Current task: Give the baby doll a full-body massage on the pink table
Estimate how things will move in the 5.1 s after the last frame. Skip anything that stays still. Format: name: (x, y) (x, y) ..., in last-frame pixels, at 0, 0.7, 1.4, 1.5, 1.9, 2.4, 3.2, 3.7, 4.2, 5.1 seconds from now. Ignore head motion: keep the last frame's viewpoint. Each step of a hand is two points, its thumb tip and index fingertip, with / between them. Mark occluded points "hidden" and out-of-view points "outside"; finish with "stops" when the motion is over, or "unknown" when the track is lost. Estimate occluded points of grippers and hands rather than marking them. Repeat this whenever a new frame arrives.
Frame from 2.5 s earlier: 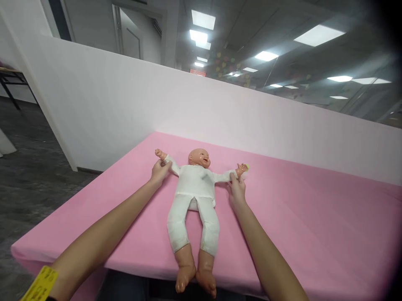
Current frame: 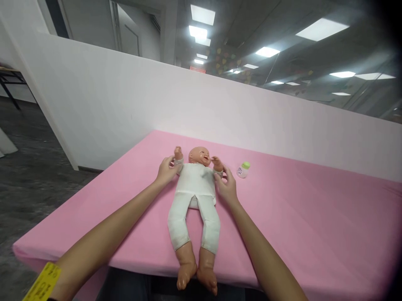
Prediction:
left hand: (181, 164)/(179, 159) (184, 165)/(184, 161) (187, 172)/(190, 163) (186, 169)/(187, 161) (174, 162)/(171, 159) (168, 159)/(165, 158) (162, 160)/(156, 157) (164, 160)/(157, 156) (163, 160)/(157, 155) (177, 162)/(173, 151)
right hand: (217, 174)/(219, 164) (216, 174)/(219, 165) (208, 181)/(205, 170) (211, 179)/(211, 168) (228, 170)/(232, 164) unknown

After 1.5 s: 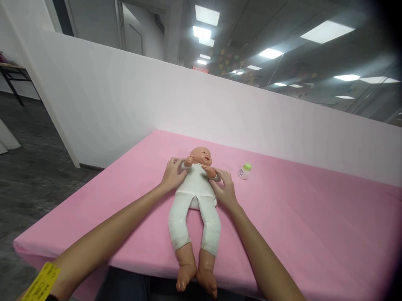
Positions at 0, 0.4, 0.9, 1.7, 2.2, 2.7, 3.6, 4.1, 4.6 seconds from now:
left hand: (187, 169)/(188, 161) (175, 162)/(172, 158) (169, 158)/(167, 157) (164, 159)/(157, 156) (165, 159)/(159, 155) (164, 159)/(158, 154) (178, 161)/(175, 151) (182, 166)/(181, 157) (185, 170)/(186, 161)
right hand: (212, 179)/(212, 169) (229, 171)/(233, 165) unknown

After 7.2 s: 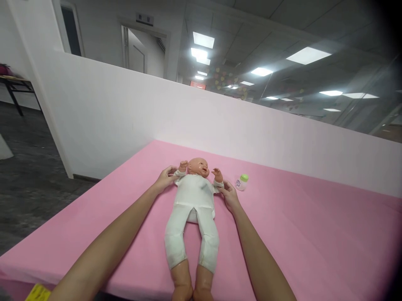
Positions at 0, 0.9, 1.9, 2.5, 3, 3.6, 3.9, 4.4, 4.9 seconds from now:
left hand: (181, 177)/(179, 172) (181, 173)/(178, 177) (182, 181)/(182, 176) (183, 175)/(176, 181) (183, 176)/(178, 172) (182, 176)/(179, 178) stops

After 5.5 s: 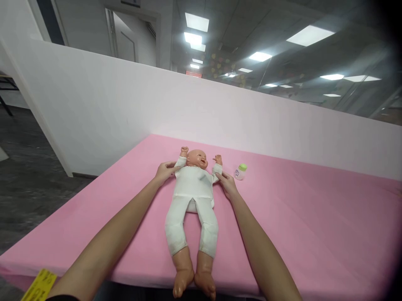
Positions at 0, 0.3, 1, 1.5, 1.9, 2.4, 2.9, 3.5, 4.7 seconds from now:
left hand: (181, 168)/(180, 163) (181, 168)/(179, 166) (179, 170)/(178, 165) (180, 166)/(175, 172) (179, 167)/(176, 170) (180, 171)/(179, 166) stops

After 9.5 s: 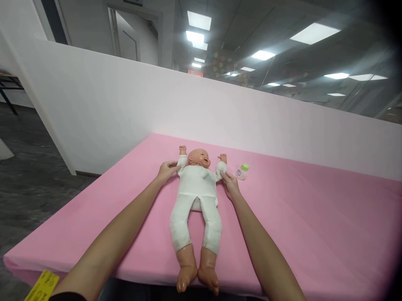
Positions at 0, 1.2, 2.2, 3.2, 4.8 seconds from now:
baby doll in white outfit: (197, 193) (197, 193) (197, 193) (197, 192) (197, 184)
left hand: (182, 166)/(182, 164) (180, 165)/(175, 174) (182, 166)/(181, 164) (177, 165)/(173, 169) (176, 165)/(173, 168)
right hand: (220, 172)/(220, 173) (219, 171)/(218, 177) (219, 174)/(219, 173) (222, 173)/(225, 184) (220, 168)/(223, 173)

